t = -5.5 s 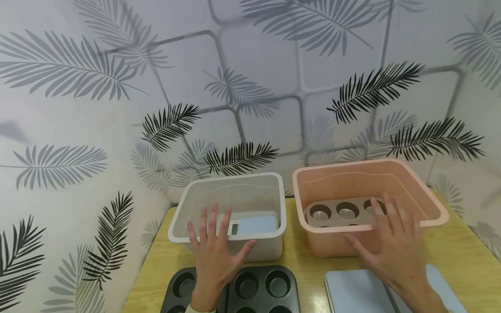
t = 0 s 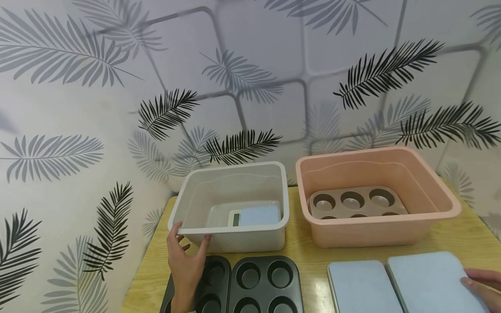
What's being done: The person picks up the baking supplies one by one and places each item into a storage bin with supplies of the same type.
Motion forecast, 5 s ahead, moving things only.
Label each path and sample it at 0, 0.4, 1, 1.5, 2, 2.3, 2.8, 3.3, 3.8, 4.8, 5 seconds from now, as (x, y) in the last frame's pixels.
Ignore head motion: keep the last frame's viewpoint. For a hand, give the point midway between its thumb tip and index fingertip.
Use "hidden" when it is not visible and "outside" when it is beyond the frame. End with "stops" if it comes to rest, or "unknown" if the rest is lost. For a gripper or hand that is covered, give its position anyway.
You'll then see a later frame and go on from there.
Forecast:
digital kitchen scale with light blue top: hidden hidden hidden (379, 264) (342, 230) (324, 214) (309, 209) (295, 192) (272, 179) (247, 185) (244, 190)

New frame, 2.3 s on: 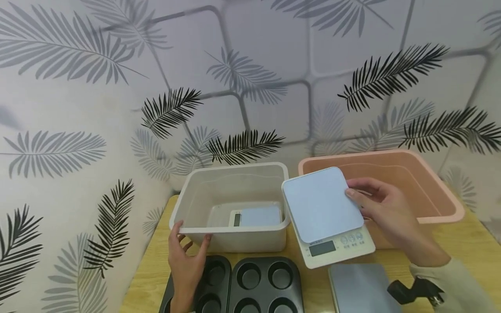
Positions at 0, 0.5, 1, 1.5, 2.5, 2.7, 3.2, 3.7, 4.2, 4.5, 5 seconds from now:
digital kitchen scale with light blue top: (327, 216) (312, 211) (298, 193) (275, 179) (250, 185) (247, 190) (250, 205) (251, 211) stops
right hand: (339, 186) (324, 179) (307, 163) (284, 151) (249, 159) (246, 165) (244, 183) (235, 186) (241, 182) (247, 179) (262, 184)

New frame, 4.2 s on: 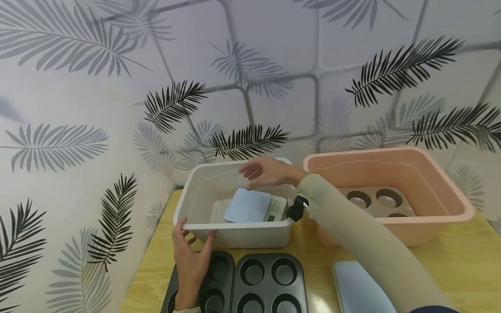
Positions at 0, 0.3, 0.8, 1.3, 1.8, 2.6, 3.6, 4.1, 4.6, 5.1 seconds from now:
digital kitchen scale with light blue top: (362, 291) (362, 291) (362, 291) (362, 291) (362, 291) (362, 291) (362, 291) (362, 291) (394, 292) (395, 290)
right hand: (245, 178) (251, 175) (267, 180) (285, 192) (303, 210) (319, 244) (342, 253) (348, 258) (352, 261) (356, 261)

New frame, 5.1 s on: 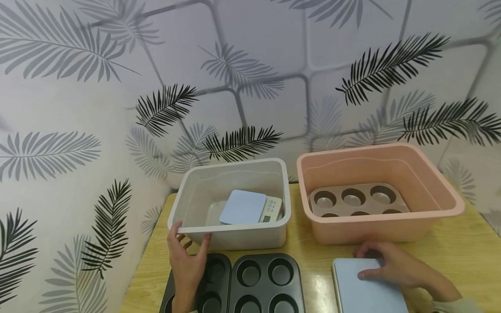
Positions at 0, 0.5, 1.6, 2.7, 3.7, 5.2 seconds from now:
digital kitchen scale with light blue top: (369, 289) (370, 288) (364, 284) (314, 241) (261, 187) (249, 203)
right hand: (351, 259) (350, 257) (353, 245) (335, 200) (287, 167) (262, 170)

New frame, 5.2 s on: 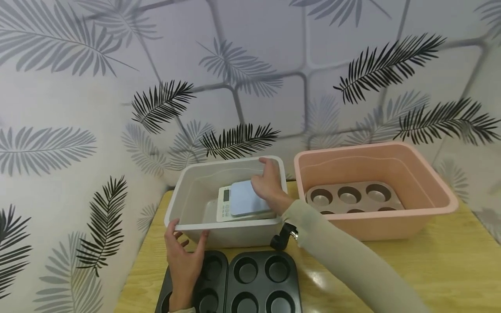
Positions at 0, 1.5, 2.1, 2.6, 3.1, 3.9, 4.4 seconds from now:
left hand: (199, 220) (196, 224) (185, 232) (187, 242) (188, 258) (179, 270) (176, 278)
right hand: (260, 168) (279, 167) (305, 163) (329, 158) (369, 155) (413, 160) (420, 170)

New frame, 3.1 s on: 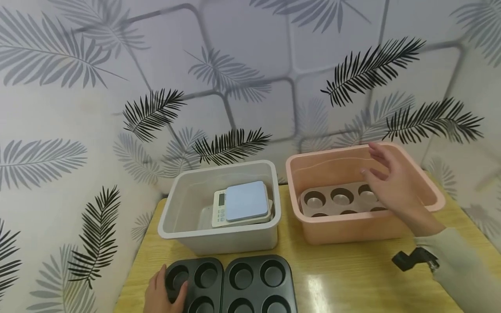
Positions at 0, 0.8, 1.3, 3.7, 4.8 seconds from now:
dark gray muffin pan: (191, 292) (191, 292) (189, 291) (185, 291) (231, 287)
left hand: (182, 265) (174, 278) (171, 286) (163, 286) (204, 271)
right hand: (357, 156) (400, 159) (408, 169) (409, 173) (410, 173)

